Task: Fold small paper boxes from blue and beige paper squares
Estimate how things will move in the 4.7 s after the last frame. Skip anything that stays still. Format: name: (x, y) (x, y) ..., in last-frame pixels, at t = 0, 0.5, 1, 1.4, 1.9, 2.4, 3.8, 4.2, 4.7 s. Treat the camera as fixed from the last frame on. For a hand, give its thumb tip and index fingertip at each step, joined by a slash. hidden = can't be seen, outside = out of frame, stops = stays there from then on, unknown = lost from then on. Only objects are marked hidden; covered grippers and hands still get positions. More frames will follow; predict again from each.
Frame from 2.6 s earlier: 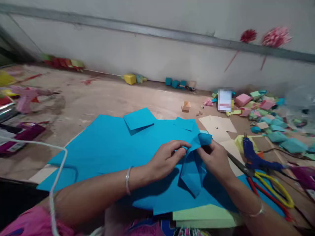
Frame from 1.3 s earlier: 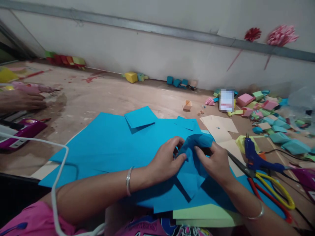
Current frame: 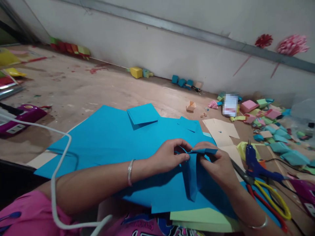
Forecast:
blue origami paper box: (194, 167) (193, 167) (191, 168) (192, 173) (198, 178) (187, 181) (185, 184) (185, 185) (184, 188)
left hand: (190, 158)/(192, 152) (190, 143)/(194, 155) (191, 148)/(192, 157) (194, 154)/(195, 161) (192, 159)/(190, 158) (191, 162)/(188, 160) (178, 159)/(186, 163) (184, 162)/(188, 164) (182, 163)/(183, 165)
right hand: (198, 155)/(193, 153) (197, 157)/(193, 155) (196, 159)/(191, 154) (198, 160)/(191, 157) (195, 157)/(195, 155) (188, 160)/(192, 162) (199, 164)/(191, 167) (189, 161)/(189, 163) (195, 163)/(192, 172)

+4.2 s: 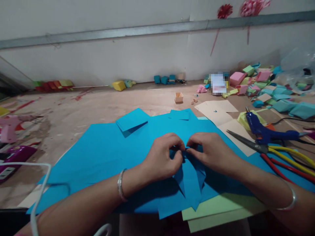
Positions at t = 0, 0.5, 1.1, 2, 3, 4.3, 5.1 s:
blue origami paper box: (190, 177) (188, 180) (182, 172) (187, 183) (191, 179) (180, 133) (177, 134)
left hand: (181, 152)/(185, 153) (179, 154)/(181, 156) (179, 129)/(189, 136) (184, 143)/(199, 158) (183, 141)/(198, 154) (185, 152)/(185, 136) (181, 142)/(181, 143)
right hand: (188, 150)/(189, 152) (192, 149)/(194, 160) (189, 145)/(186, 147) (189, 150)/(194, 158) (190, 149)/(192, 153) (193, 138)/(189, 135) (188, 141)/(183, 139)

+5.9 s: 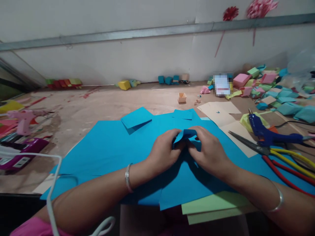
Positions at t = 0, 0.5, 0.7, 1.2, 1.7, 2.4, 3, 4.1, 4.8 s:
blue origami paper box: (186, 137) (185, 133) (181, 129) (185, 133) (187, 136) (192, 131) (190, 129) (189, 132) (191, 132)
left hand: (184, 143)/(186, 138) (182, 140)/(181, 141) (178, 135)/(180, 134) (183, 140)/(185, 136) (185, 144)/(186, 132) (184, 140)/(183, 129) (185, 143)/(187, 135) (179, 136)/(181, 133) (190, 147)/(184, 133)
right hand: (190, 143)/(185, 134) (188, 142)/(189, 143) (184, 144)/(186, 132) (189, 140)/(189, 139) (192, 138)/(190, 136) (194, 133)/(194, 127) (191, 138)/(190, 121) (189, 137)/(192, 136) (191, 139)/(197, 109)

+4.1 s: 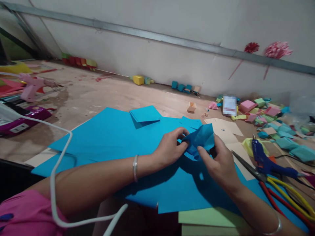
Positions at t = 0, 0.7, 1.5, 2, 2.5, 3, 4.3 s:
blue origami paper box: (199, 140) (203, 141) (196, 144) (198, 149) (200, 150) (202, 154) (199, 138)
left hand: (188, 142)/(190, 140) (198, 156)/(194, 141) (207, 157)/(210, 144) (195, 140)/(205, 140) (196, 141)/(204, 144) (198, 150)/(199, 147) (193, 135)/(192, 139)
right hand: (199, 146)/(201, 145) (201, 148)/(216, 121) (204, 147)/(196, 144) (207, 150)/(208, 134) (203, 150)/(200, 137) (207, 148)/(206, 130) (206, 142)/(206, 139)

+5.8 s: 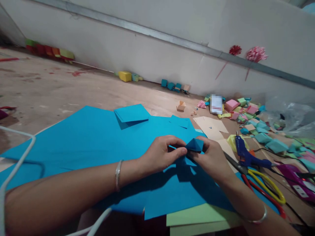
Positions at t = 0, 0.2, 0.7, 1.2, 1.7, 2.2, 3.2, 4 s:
blue origami paper box: (193, 148) (188, 152) (183, 163) (180, 161) (181, 162) (179, 162) (181, 150) (174, 145)
left hand: (187, 151)/(189, 150) (186, 156)/(186, 152) (190, 154)/(195, 154) (186, 154)/(190, 156) (186, 157)/(188, 155) (183, 160)/(191, 158) (172, 150)/(179, 151) (177, 149)/(181, 137)
right hand: (189, 151)/(194, 154) (188, 155)/(191, 155) (180, 164)/(174, 163) (178, 161)/(179, 164) (178, 161)/(182, 165) (182, 163)/(183, 165) (189, 145)/(185, 145) (185, 152)/(180, 157)

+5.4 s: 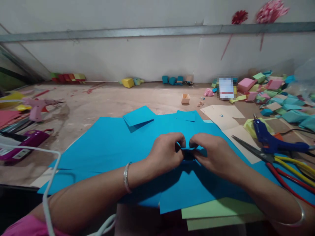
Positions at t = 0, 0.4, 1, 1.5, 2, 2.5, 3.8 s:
blue origami paper box: (188, 153) (187, 153) (187, 152) (185, 144) (179, 139) (180, 143) (186, 146)
left hand: (178, 152)/(185, 151) (177, 152)/(185, 151) (178, 152)/(187, 151) (187, 148)/(191, 138) (180, 142)/(183, 127) (178, 124)/(186, 135) (184, 128)/(190, 146)
right hand: (195, 151)/(192, 151) (199, 148)/(191, 155) (192, 147)/(192, 153) (194, 141)/(193, 144) (187, 137)/(188, 147) (189, 136)/(187, 142) (191, 141)/(192, 146)

